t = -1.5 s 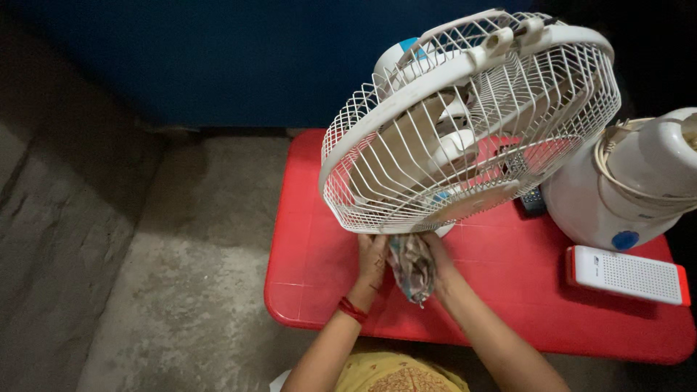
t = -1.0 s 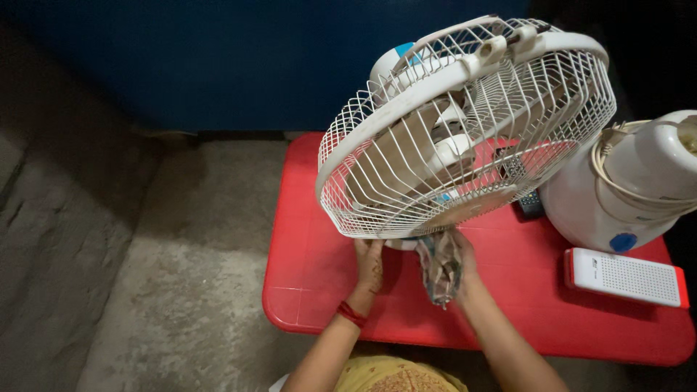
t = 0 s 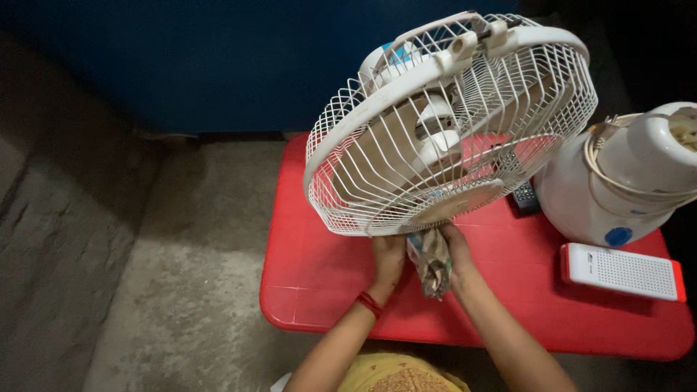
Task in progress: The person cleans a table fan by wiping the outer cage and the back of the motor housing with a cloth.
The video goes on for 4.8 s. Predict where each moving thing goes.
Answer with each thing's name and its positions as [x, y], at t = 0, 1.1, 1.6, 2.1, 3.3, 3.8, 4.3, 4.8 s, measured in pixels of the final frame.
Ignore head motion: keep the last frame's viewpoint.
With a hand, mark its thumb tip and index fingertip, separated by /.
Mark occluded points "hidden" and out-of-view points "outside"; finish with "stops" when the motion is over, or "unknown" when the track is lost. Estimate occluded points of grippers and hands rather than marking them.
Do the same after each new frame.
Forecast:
striped multicolored cloth: [430, 261] [471, 242] [466, 249] [481, 241] [456, 245] [497, 224] [510, 220] [494, 222]
left hand: [403, 228]/[398, 214] [440, 252]/[436, 229] [446, 256]/[438, 238] [444, 254]/[430, 228] [447, 248]/[435, 226] [452, 239]/[444, 221] [483, 227]/[469, 213] [471, 218]/[471, 207]
right hand: [443, 223]/[427, 219] [485, 200]/[464, 197] [481, 207]/[457, 208] [507, 203]/[485, 194] [481, 203]/[468, 196] [523, 185]/[514, 170] [535, 177]/[524, 166] [517, 185]/[510, 172]

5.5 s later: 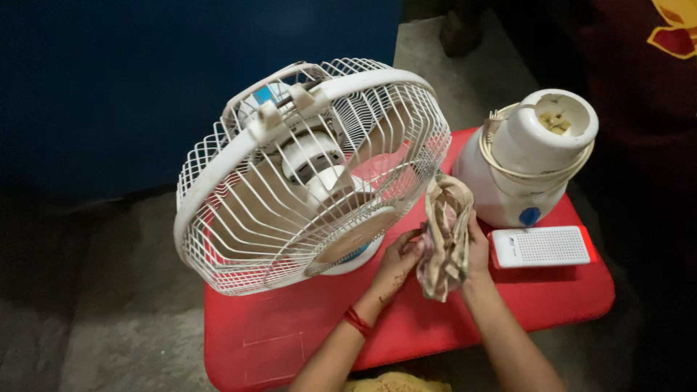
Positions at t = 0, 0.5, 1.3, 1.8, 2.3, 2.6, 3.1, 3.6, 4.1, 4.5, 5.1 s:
striped multicolored cloth: [445, 234] [434, 234] [435, 242] [461, 229] [430, 205] [428, 207] [425, 213] [414, 210] [428, 201] [444, 185] [465, 165]
left hand: [421, 245]/[421, 233] [424, 255]/[425, 245] [408, 231]/[411, 219] [417, 266]/[423, 244] [371, 258]/[380, 249] [368, 255]/[377, 239] [369, 251]/[374, 235] [365, 254]/[373, 234] [368, 248]/[374, 232] [366, 256]/[372, 238] [362, 255]/[357, 223]
right hand: [474, 213]/[442, 208] [455, 224]/[440, 210] [458, 239]/[445, 221] [467, 226]/[470, 210] [403, 227]/[411, 211] [424, 211]/[413, 195] [398, 222]/[405, 210] [405, 207]/[386, 197] [424, 197]/[406, 183] [434, 192]/[414, 183] [444, 190]/[446, 185]

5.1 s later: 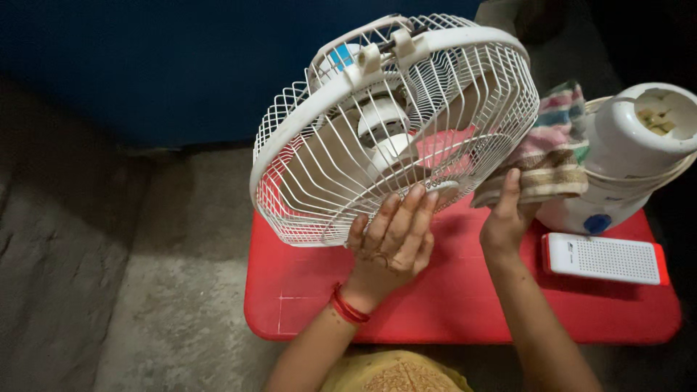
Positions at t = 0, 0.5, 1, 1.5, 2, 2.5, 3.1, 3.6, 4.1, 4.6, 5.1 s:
striped multicolored cloth: [544, 152] [552, 161] [504, 181] [479, 175] [474, 183] [464, 185] [461, 211] [451, 218] [453, 217] [441, 230] [437, 234]
left hand: [426, 227]/[429, 193] [437, 230]/[444, 199] [424, 230]/[436, 203] [405, 227]/[411, 201] [403, 229]/[408, 204] [409, 237]/[409, 213] [408, 253]/[404, 239] [401, 257]/[393, 243] [388, 255]/[384, 240] [391, 267]/[377, 253] [387, 271]/[377, 261]
right hand: [515, 176]/[516, 172] [509, 182]/[517, 171] [479, 177]/[519, 160] [459, 165]/[510, 139] [450, 185]/[493, 145] [439, 206]/[469, 176] [434, 219]/[434, 227] [422, 224]/[422, 226] [430, 225]/[436, 227] [405, 242]/[398, 227] [398, 244]/[393, 227]

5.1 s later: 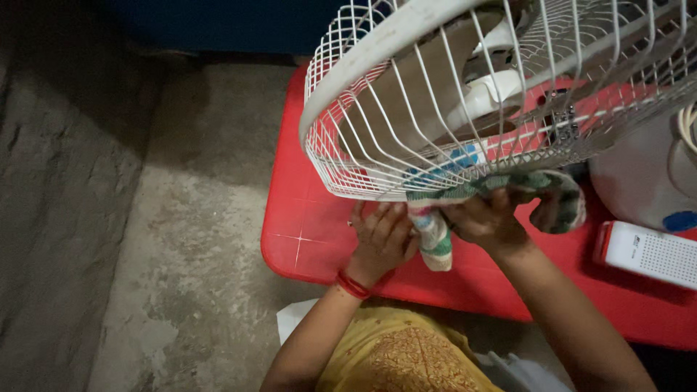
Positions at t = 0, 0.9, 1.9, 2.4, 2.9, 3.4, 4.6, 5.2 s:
striped multicolored cloth: [485, 196] [503, 199] [469, 203] [465, 205] [454, 194] [459, 198] [478, 193] [462, 196]
left hand: [418, 230]/[409, 219] [413, 225]/[409, 210] [394, 214]/[390, 205] [401, 204]/[396, 189] [405, 208]/[403, 197] [406, 206]/[403, 197] [416, 208]/[398, 198] [400, 208]/[399, 196]
right hand: [436, 203]/[434, 183] [463, 197]/[460, 177] [446, 213]/[434, 203] [458, 213]/[447, 200] [442, 198]/[432, 178] [435, 221]/[428, 208] [454, 211]/[443, 192] [419, 209]/[418, 186]

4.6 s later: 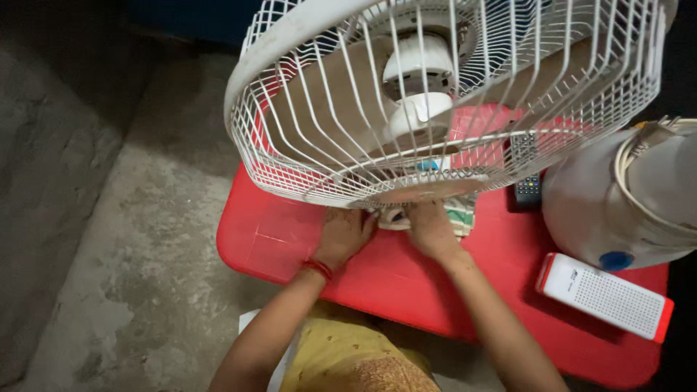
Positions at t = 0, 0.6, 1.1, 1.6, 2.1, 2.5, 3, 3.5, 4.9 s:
striped multicolored cloth: [436, 209] [418, 210] [414, 214] [458, 213] [406, 223] [400, 220] [431, 212] [440, 211] [475, 199]
left hand: [375, 217]/[360, 206] [359, 216]/[361, 203] [364, 217]/[361, 198] [354, 205]/[345, 183] [376, 203]/[367, 183] [374, 202]/[368, 178] [383, 197]/[380, 174] [393, 215]/[390, 192] [433, 210]/[457, 182]
right hand: [411, 224]/[403, 204] [377, 218]/[378, 195] [368, 211]/[369, 198] [431, 208]/[429, 196] [437, 192]/[423, 180] [434, 188]/[417, 177] [462, 186]/[436, 174] [475, 182]/[450, 164] [508, 177]/[483, 155]

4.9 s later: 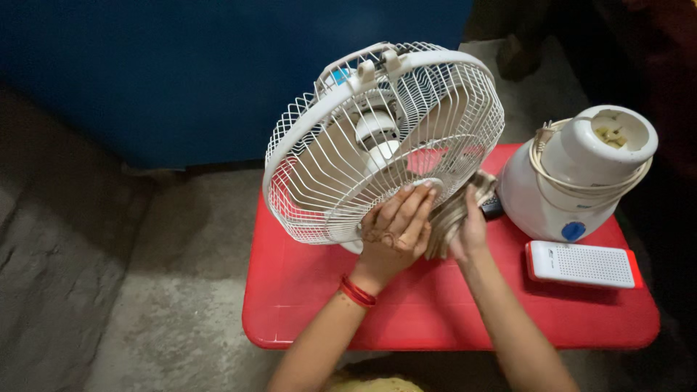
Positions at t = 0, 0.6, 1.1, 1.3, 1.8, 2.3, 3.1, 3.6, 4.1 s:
striped multicolored cloth: [455, 212] [462, 205] [504, 160] [485, 175] [503, 141] [499, 135] [507, 73] [487, 53] [504, 56]
left hand: [423, 216]/[432, 190] [425, 212]/[435, 187] [431, 218]/[437, 188] [440, 210]/[447, 185] [426, 184]/[425, 144] [426, 184]/[421, 144] [393, 167]/[371, 125] [391, 159]/[362, 115] [391, 163]/[357, 118]
right hand: [473, 189]/[451, 178] [480, 181]/[457, 171] [510, 152]/[497, 141] [497, 155]/[486, 143] [509, 128]/[485, 116] [498, 144]/[480, 156] [494, 105]/[489, 75] [487, 88]/[469, 69] [514, 105]/[493, 76]

